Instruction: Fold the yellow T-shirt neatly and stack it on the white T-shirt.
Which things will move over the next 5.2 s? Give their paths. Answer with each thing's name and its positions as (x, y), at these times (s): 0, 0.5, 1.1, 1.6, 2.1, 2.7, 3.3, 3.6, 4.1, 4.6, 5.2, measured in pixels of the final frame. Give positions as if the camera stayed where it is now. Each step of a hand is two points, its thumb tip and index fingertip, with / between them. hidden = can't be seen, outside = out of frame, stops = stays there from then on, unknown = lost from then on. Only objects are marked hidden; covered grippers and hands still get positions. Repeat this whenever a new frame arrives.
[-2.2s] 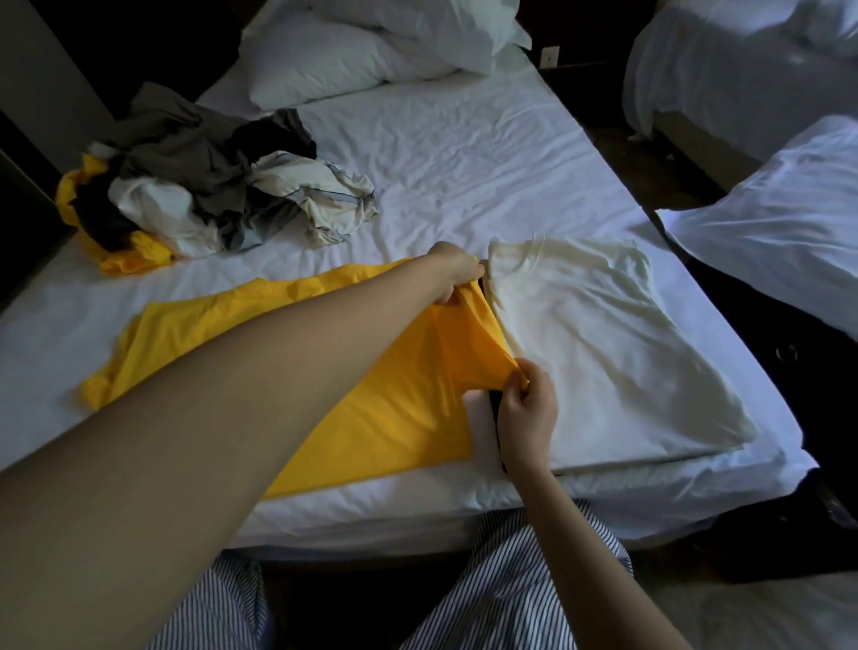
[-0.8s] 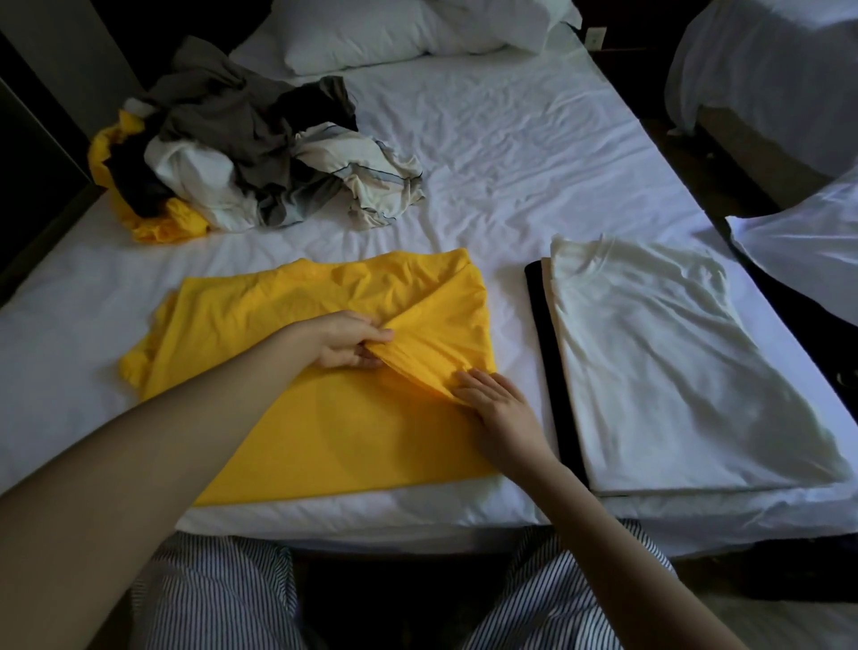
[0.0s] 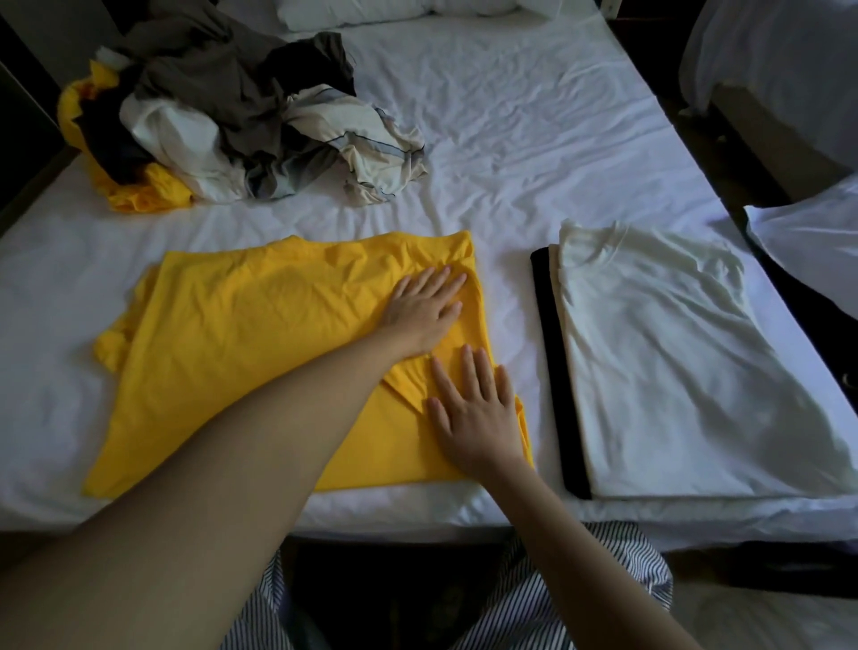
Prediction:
yellow printed T-shirt: (295, 342) (295, 342) (295, 342) (301, 361) (276, 353) (257, 353) (253, 346) (263, 371) (305, 369) (303, 349) (330, 358)
left hand: (459, 302)/(462, 271) (399, 354)/(410, 320) (145, 385)/(153, 361) (141, 328)/(154, 330) (103, 342)/(115, 338) (21, 334)/(46, 343) (89, 338)/(92, 325) (123, 363)/(123, 315) (161, 393)/(175, 369) (143, 346)/(164, 342) (143, 427)/(172, 404)
right hand: (433, 397)/(443, 364) (426, 415)/(429, 367) (175, 419)/(178, 370) (153, 401)/(161, 356) (141, 375)/(146, 335) (136, 376)/(140, 340) (44, 297)/(88, 299) (93, 313)/(110, 309) (204, 281)/(212, 279) (160, 307)/(171, 286) (209, 339)/(232, 306)

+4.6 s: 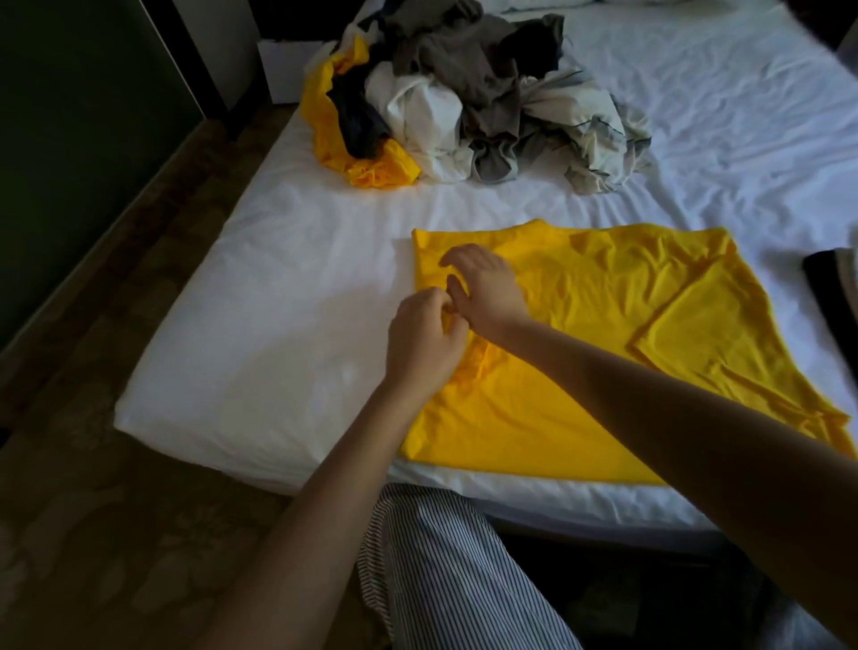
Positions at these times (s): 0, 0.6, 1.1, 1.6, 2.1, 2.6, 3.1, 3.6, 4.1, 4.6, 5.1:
yellow printed T-shirt: (597, 335) (600, 347) (595, 342) (600, 348) (620, 343) (643, 354) (658, 363) (650, 359) (650, 359) (675, 354) (674, 351)
left hand: (458, 317)/(453, 315) (442, 396)/(452, 377) (438, 273)/(429, 282) (434, 260)/(423, 258) (471, 208)/(456, 208) (619, 210)/(620, 209) (738, 247)/(727, 243) (720, 246)/(739, 249) (659, 338)/(633, 302) (622, 274)/(608, 279) (604, 257)/(596, 252)
right hand: (446, 280)/(442, 260) (476, 316)/(484, 285) (400, 486)/(404, 416) (434, 428)/(428, 414) (556, 404)/(547, 391) (745, 426)/(753, 398) (828, 469)/(825, 437) (844, 377)/(839, 327) (722, 345)/(701, 298) (630, 475)/(608, 406) (632, 474)/(597, 423)

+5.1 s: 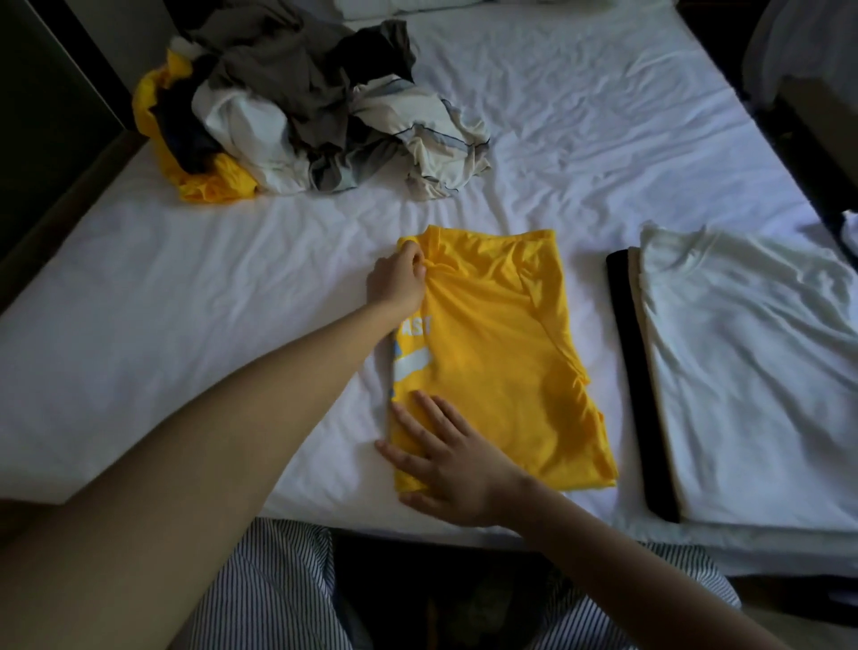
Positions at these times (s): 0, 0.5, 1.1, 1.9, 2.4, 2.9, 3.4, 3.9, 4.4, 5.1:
yellow printed T-shirt: (493, 355) (484, 362) (490, 370) (486, 363) (486, 363) (486, 363) (497, 365) (489, 363) (517, 343) (805, 390)
left hand: (420, 266)/(418, 261) (484, 319)/(485, 284) (450, 239)/(446, 242) (442, 293)/(435, 260) (468, 442)/(473, 410) (449, 440)/(456, 410) (491, 297)/(485, 259) (505, 271)/(480, 221) (533, 223)/(531, 202) (783, 259)/(773, 197)
right hand: (398, 486)/(387, 435) (505, 366)/(507, 320) (527, 261)/(535, 252) (528, 315)/(542, 280) (493, 422)/(497, 398) (492, 499)/(524, 466) (501, 441)/(538, 473) (508, 439)/(512, 445) (547, 432)/(566, 418) (847, 473)/(841, 472)

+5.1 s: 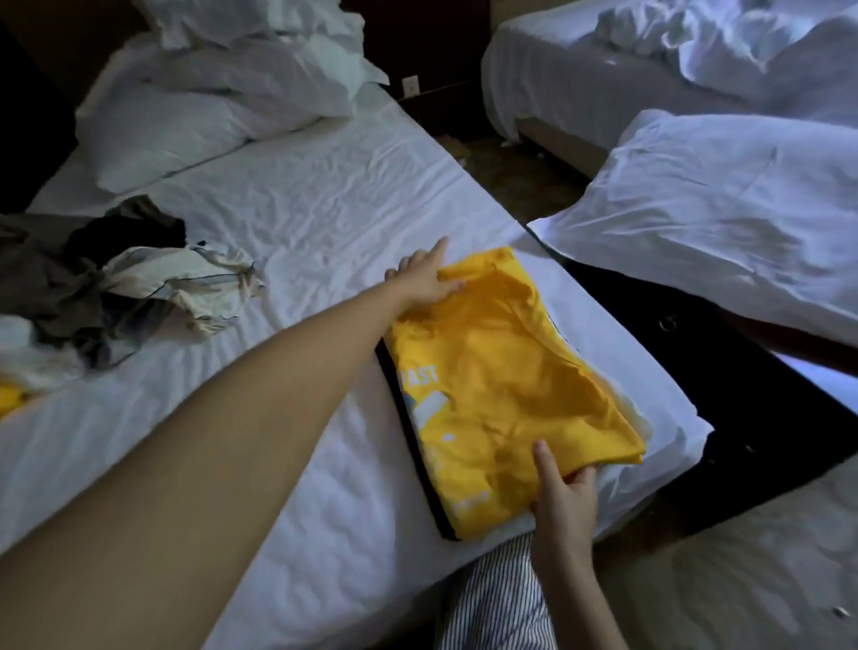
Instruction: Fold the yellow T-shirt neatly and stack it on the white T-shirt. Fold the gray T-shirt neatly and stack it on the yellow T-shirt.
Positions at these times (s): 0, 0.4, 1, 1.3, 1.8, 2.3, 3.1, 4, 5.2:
light gray printed T-shirt: (121, 335) (121, 335) (121, 335) (121, 335) (121, 335) (121, 335) (121, 335) (121, 335) (111, 353)
left hand: (466, 284)/(447, 241) (426, 328)/(421, 288) (491, 359)/(499, 316) (472, 347)/(462, 303) (477, 314)/(487, 283) (470, 310)/(465, 277) (401, 541)/(419, 508) (122, 468)/(128, 436) (129, 400)/(146, 417)
right hand: (542, 435)/(556, 429) (606, 399)/(601, 408) (480, 375)/(487, 343) (487, 392)/(492, 348) (486, 327)/(487, 290) (496, 319)/(494, 292) (447, 474)/(451, 446) (217, 432)/(216, 396) (198, 398)/(209, 377)

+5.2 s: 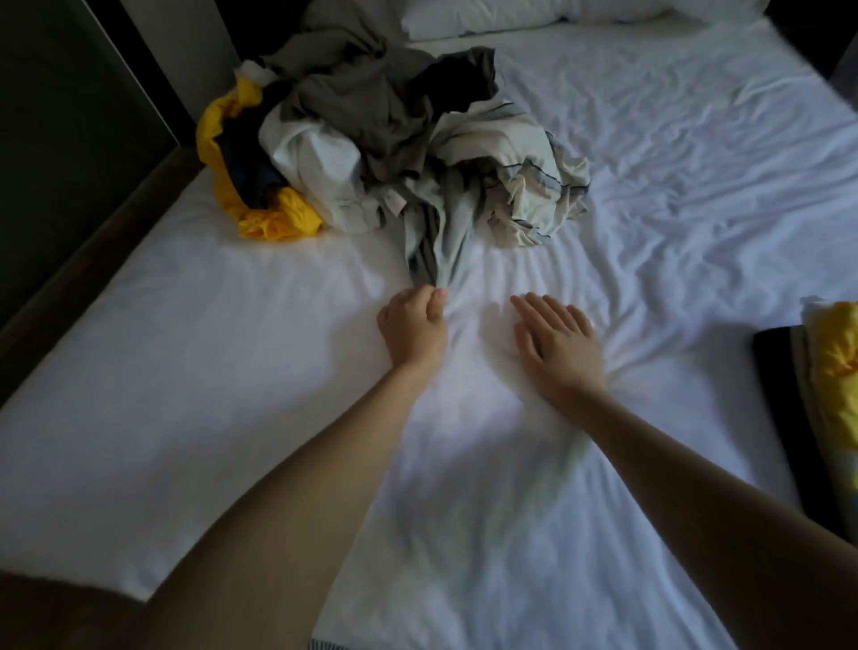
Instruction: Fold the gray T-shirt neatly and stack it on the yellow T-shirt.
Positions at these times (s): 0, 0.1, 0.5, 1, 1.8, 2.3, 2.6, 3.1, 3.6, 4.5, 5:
light gray printed T-shirt: (437, 225) (444, 249) (444, 315) (468, 386) (505, 332) (507, 313) (503, 315) (478, 521) (535, 181) (607, 24) (629, 75)
left hand: (435, 286)/(435, 309) (450, 328)/(449, 352) (493, 483)/(473, 494) (471, 452)/(444, 376) (350, 259)/(383, 279) (184, 17)/(268, 40) unknown
right hand: (521, 324)/(514, 297) (522, 334)/(515, 305) (467, 404)/(470, 367) (552, 435)/(553, 456) outside outside outside (790, 536)/(853, 605) outside outside outside

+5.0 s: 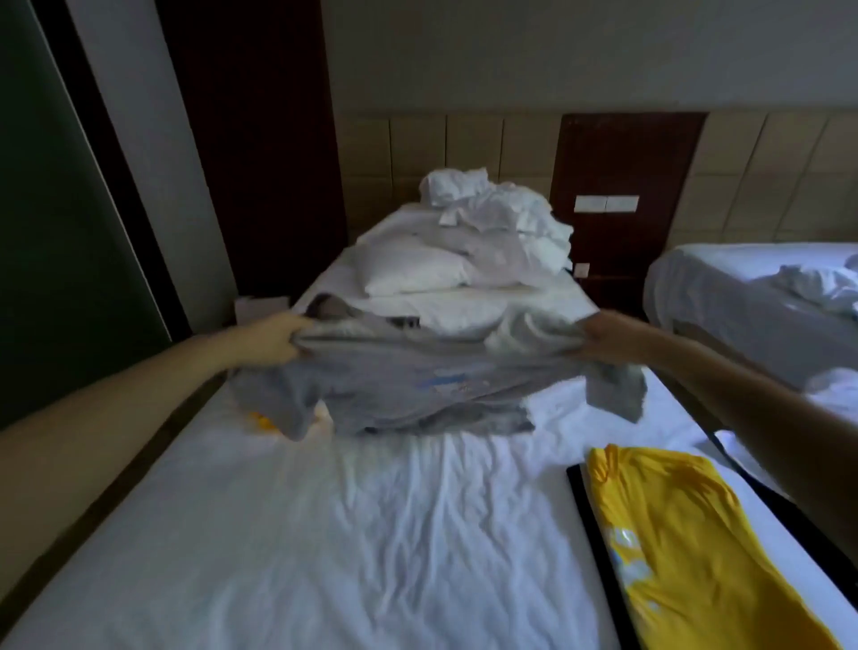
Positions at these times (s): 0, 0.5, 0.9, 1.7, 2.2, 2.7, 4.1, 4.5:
light gray printed T-shirt: (436, 378) (443, 549) (444, 551) (442, 407) (446, 445) (441, 354) (425, 572) (430, 569)
left hand: (302, 356)/(304, 362) (338, 638)/(335, 634) (372, 514)/(343, 496) (301, 328)/(308, 326) (311, 366)/(312, 361) (282, 269)/(278, 243) (282, 617)/(276, 616) (321, 517)/(326, 516)
right hand: (562, 352)/(574, 356) outside/(563, 649) (534, 546)/(543, 531) (583, 339)/(588, 351) (598, 357)/(591, 356) (613, 277)/(610, 264) (582, 633)/outside (525, 529)/(528, 525)

